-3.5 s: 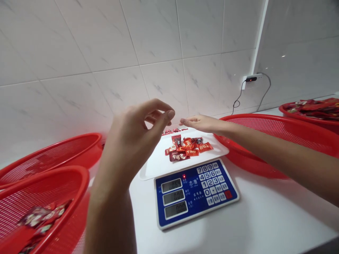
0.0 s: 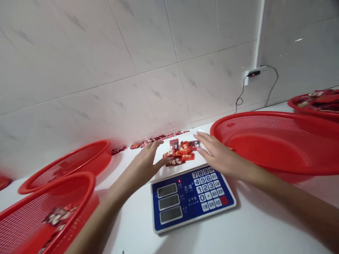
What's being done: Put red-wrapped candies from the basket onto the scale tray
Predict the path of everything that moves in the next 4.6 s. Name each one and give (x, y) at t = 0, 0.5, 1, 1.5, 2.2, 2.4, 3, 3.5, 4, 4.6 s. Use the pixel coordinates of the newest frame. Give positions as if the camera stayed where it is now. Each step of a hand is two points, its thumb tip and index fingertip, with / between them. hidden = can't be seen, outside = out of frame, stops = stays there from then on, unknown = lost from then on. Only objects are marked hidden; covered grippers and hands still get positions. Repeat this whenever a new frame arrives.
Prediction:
dark red and white candy: (195, 145) (190, 146) (186, 135) (178, 137) (176, 142) (174, 142) (171, 140) (162, 134) (162, 133) (164, 146)
orange-red candy with yellow lettering: (188, 157) (188, 157) (188, 157) (188, 157) (193, 149) (189, 145) (189, 142) (188, 137) (189, 152) (199, 157)
left hand: (169, 158)/(164, 145) (180, 160)/(177, 144) (169, 148)/(173, 147) (176, 141)/(176, 139) (166, 145)/(174, 142) (161, 146)/(172, 143) (160, 143)/(168, 140) (156, 138)/(159, 134) (161, 137)/(163, 130) (164, 148)/(167, 149)
right hand: (198, 147)/(191, 137) (191, 158)/(184, 147) (186, 136)/(185, 133) (179, 142)/(177, 136) (194, 147)/(191, 151) (189, 141)/(187, 144) (192, 139)/(187, 141) (192, 133)/(185, 134) (186, 156)/(181, 153) (193, 142)/(186, 143)

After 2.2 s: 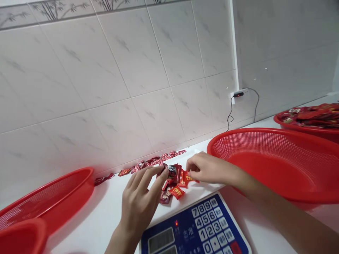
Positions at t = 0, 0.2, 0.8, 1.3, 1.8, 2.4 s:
dark red and white candy: (171, 171) (169, 172) (165, 170) (155, 164) (154, 163) (157, 175)
orange-red candy with yellow lettering: (191, 177) (186, 172) (185, 169) (184, 161) (187, 179) (198, 185)
left hand: (158, 177)/(168, 172) (153, 178)/(166, 174) (152, 175)/(162, 171) (147, 169)/(151, 165) (153, 168)/(156, 159) (157, 178)/(161, 178)
right hand: (192, 176)/(189, 180) (185, 169)/(183, 172) (189, 167)/(183, 169) (188, 159)/(181, 159) (183, 186)/(177, 183) (190, 168)/(182, 170)

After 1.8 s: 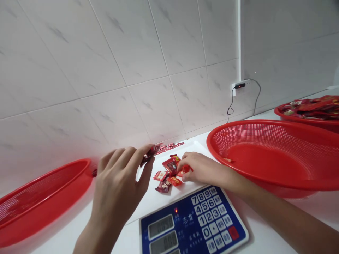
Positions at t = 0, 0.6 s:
dark red and white candy: (152, 152) (155, 165)
orange-red candy with yellow lettering: (185, 169) (196, 175)
left hand: (151, 157)/(154, 148) (156, 168)/(160, 168)
right hand: (182, 176)/(176, 173) (189, 158)/(181, 160)

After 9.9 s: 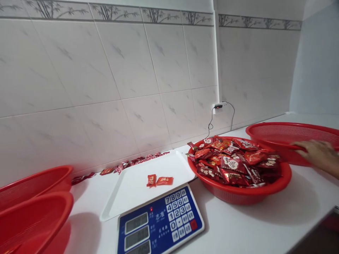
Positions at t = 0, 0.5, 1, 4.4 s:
red packet with gold print: hidden (201, 153) (192, 139) (171, 180)

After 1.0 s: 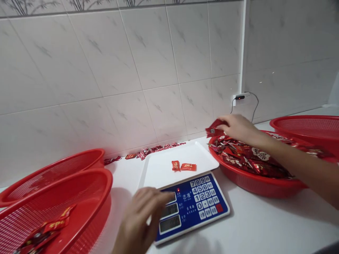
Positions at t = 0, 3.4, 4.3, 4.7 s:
red packet with gold print: (216, 128) (196, 166) stops
red packet with white print: hidden hidden (196, 131) (182, 134)
small dark red candy: hidden hidden (199, 136) (185, 143)

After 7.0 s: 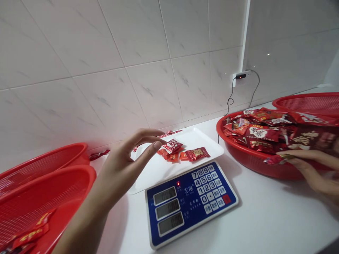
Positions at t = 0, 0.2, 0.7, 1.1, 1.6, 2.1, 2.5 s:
pink and gold candy: (275, 160) (260, 146) (175, 148) (154, 169) (154, 169) (154, 169) (161, 161)
maroon packet with pale lettering: (313, 139) (285, 126) (190, 126) (221, 114) (217, 116) (217, 116) (222, 117)
left hand: (162, 142)/(163, 136) (162, 143)/(164, 138) (179, 149)/(179, 157) (155, 147)/(153, 147) (148, 141)/(146, 140) (149, 161)/(149, 153) (153, 164)/(153, 163)
right hand: (283, 153)/(278, 151) (272, 142)/(267, 142) (182, 143)/(179, 142) (211, 124)/(206, 124) (208, 129)/(203, 128) (209, 128)/(204, 127) (214, 125)/(210, 126)

